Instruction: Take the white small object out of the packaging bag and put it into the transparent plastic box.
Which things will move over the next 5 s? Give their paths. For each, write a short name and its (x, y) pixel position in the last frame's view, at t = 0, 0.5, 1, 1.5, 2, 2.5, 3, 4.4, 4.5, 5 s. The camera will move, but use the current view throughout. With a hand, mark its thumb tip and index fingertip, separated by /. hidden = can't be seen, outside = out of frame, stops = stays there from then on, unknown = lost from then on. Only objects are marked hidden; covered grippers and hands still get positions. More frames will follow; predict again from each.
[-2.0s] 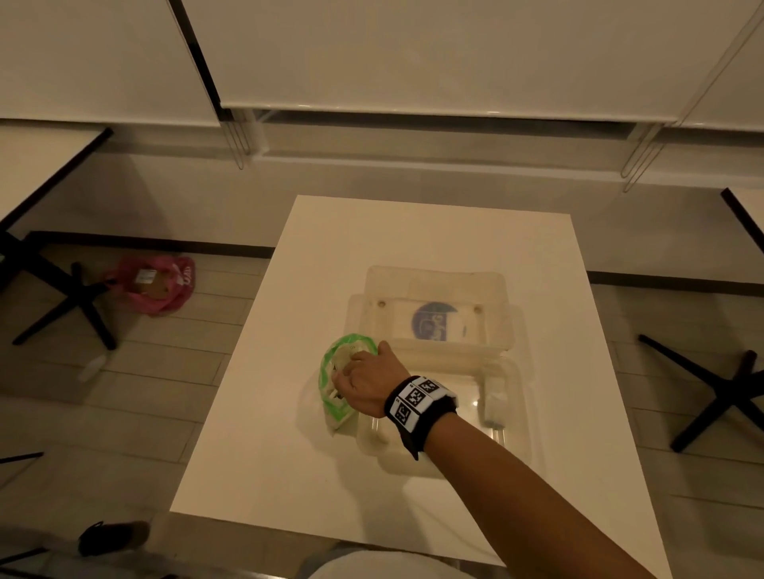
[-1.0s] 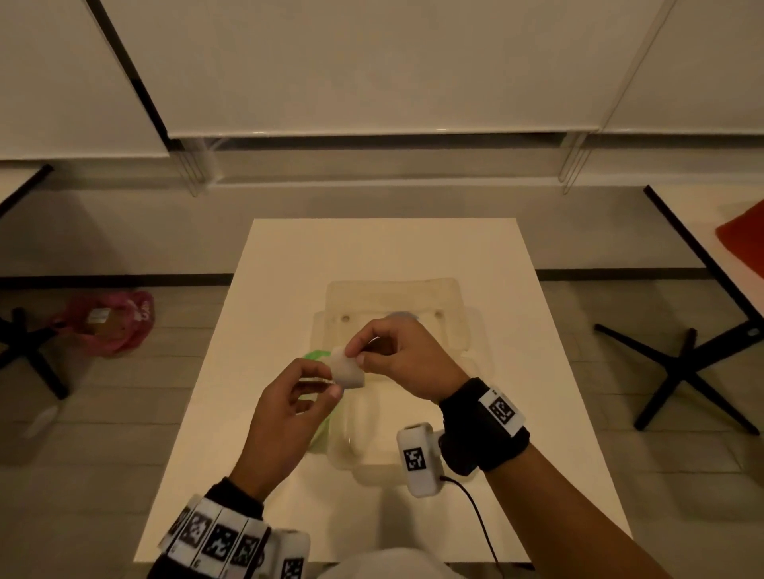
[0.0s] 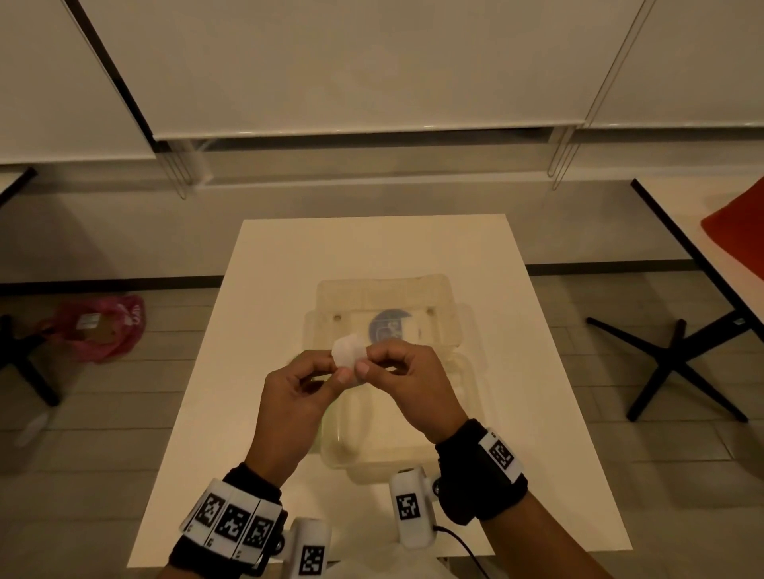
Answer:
small white sachet: (349, 352) (355, 364) (374, 355) (369, 363) (374, 368) (385, 355) (388, 351) (379, 370) (386, 367) (421, 375)
left hand: (345, 372)/(350, 367) (357, 371)/(352, 356) (337, 361)/(344, 339) (353, 347)/(356, 359) (365, 351)/(362, 361) (372, 370)/(370, 369) (353, 355)/(370, 361) (358, 350)/(389, 358) (375, 352)/(389, 364) (363, 400)/(365, 397)
right hand: (359, 365)/(360, 365) (369, 365)/(368, 364) (388, 356)/(380, 363) (399, 353)/(384, 356) (377, 371)/(373, 376) (390, 361)/(388, 370) (402, 355)/(398, 369) (386, 353)/(384, 358) (387, 354)/(389, 354) (428, 360)/(427, 361)

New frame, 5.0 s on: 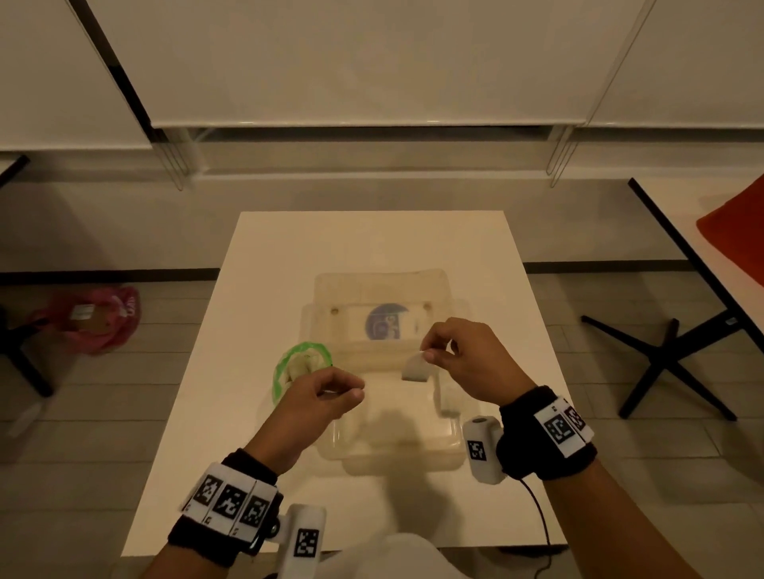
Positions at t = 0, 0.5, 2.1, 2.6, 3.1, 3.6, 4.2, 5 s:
small white sachet: (418, 368) (455, 420) (451, 411) (451, 411) (451, 411) (451, 411) hidden hidden
small white sachet: hidden hidden hidden hidden hidden hidden (305, 354) (317, 342)
left hand: (360, 392)/(362, 389) (269, 524)/(257, 547) unknown
right hand: (425, 353)/(425, 354) (457, 406)/(456, 405) unknown

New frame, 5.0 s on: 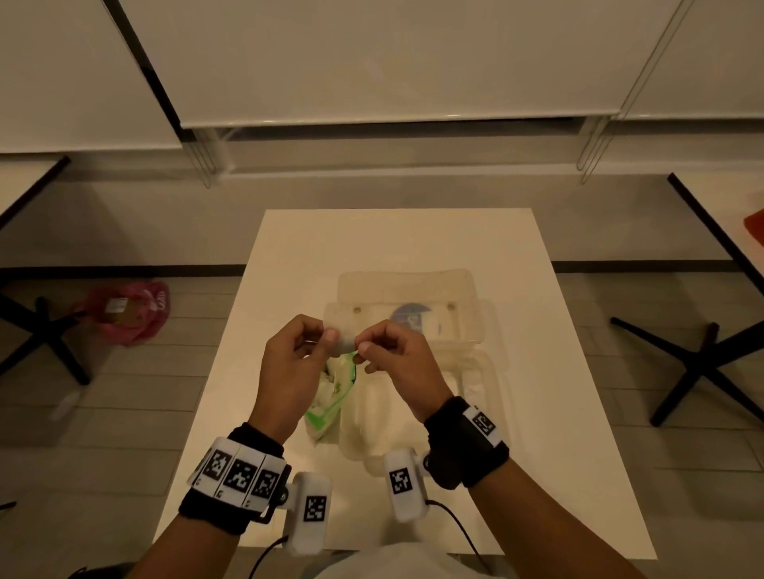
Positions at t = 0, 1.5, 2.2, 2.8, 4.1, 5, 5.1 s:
small white sachet: (343, 344) (377, 335) (384, 333) (379, 347) (397, 334) (405, 344) (405, 345)
left hand: (332, 333)/(332, 337) (377, 346)/(372, 341) (374, 337)/(378, 335) (372, 337)/(386, 339) (389, 342)/(389, 345) (399, 353)/(400, 354) (398, 355)/(400, 355)
right hand: (365, 348)/(360, 345) (389, 343)/(389, 342) (394, 341)/(392, 342) (415, 320)/(398, 314) (416, 344)/(409, 336) (411, 349)/(413, 353) (415, 344)/(415, 348)

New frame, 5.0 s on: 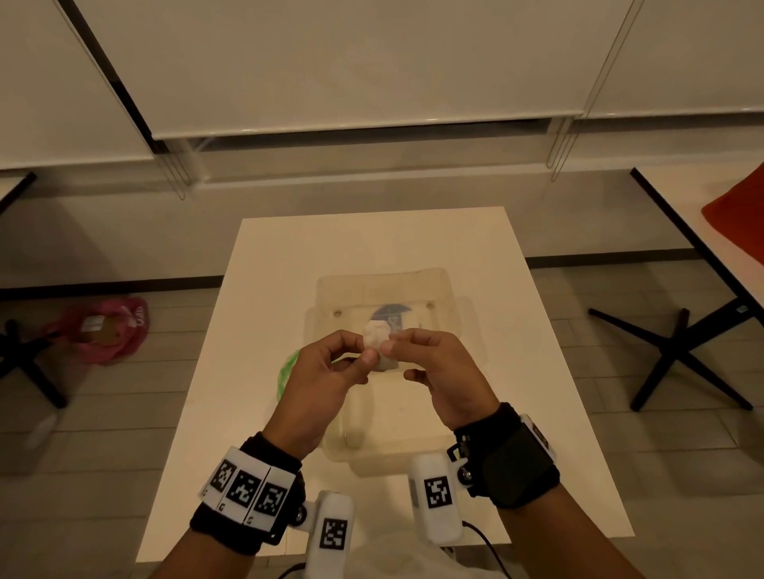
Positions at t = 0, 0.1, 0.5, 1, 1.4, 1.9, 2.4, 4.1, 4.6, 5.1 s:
small white sachet: (378, 341) (379, 342) (383, 344) (387, 350) (386, 347) (381, 353) (388, 362) hidden hidden hidden
left hand: (373, 350)/(374, 351) (373, 352)/(374, 353) (375, 352)/(377, 353) (375, 353)/(373, 354) (375, 352)/(374, 354) (377, 351)/(381, 348) (388, 359)/(389, 358) unknown
right hand: (384, 346)/(386, 349) (388, 340)/(388, 344) (389, 332)/(388, 347) (407, 334)/(405, 341) (389, 341)/(394, 322) (410, 335)/(403, 322) (387, 345)/(391, 346) unknown

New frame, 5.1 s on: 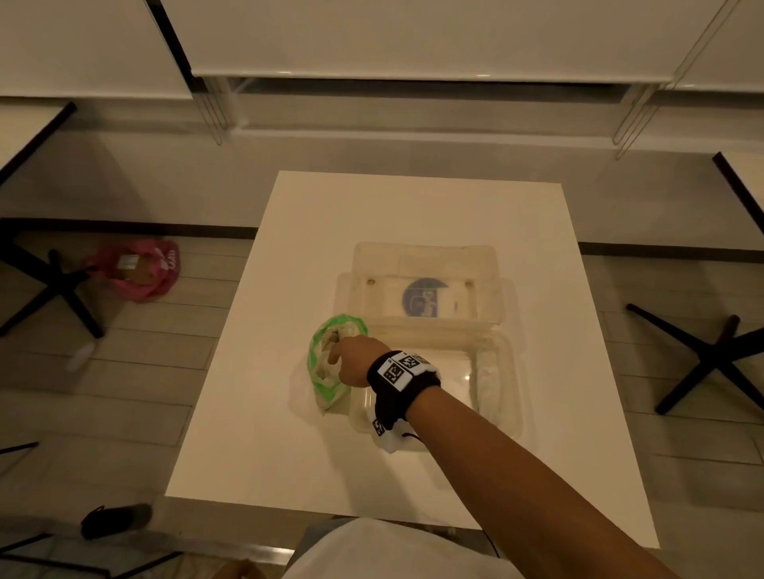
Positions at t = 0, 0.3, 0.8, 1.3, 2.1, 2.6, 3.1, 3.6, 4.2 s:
small white sachet: hidden hidden (368, 348) (399, 346) (410, 343) (417, 352) (427, 343) stops
left hand: outside (272, 535)/(262, 546) (370, 356)/(367, 342) (388, 339)/(391, 341) (404, 335)/(409, 339) (406, 339)/(408, 343) (410, 345)/(402, 346) (410, 346)/(407, 342) (430, 347)/(409, 348)
right hand: (345, 371)/(336, 362) (355, 351)/(331, 349) (372, 341)/(375, 340) (422, 358)/(420, 359) (417, 356)/(416, 350) (427, 348)/(429, 361) (437, 335)/(433, 349) (433, 337)/(436, 341) (431, 339)/(433, 343)

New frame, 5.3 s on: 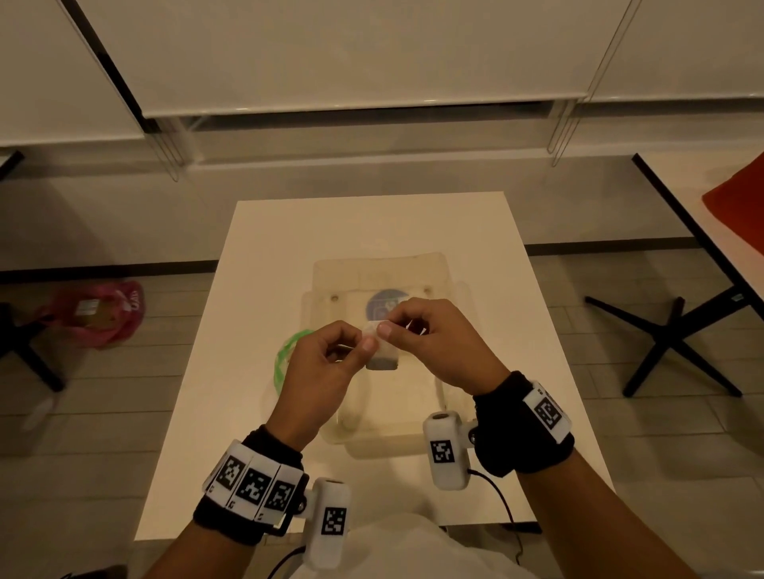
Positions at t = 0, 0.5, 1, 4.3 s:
left hand: (371, 339)/(369, 349) (401, 358)/(398, 337) (393, 348)/(397, 351) unknown
right hand: (382, 325)/(382, 334) (385, 320)/(385, 330) (398, 330)/(399, 330) unknown

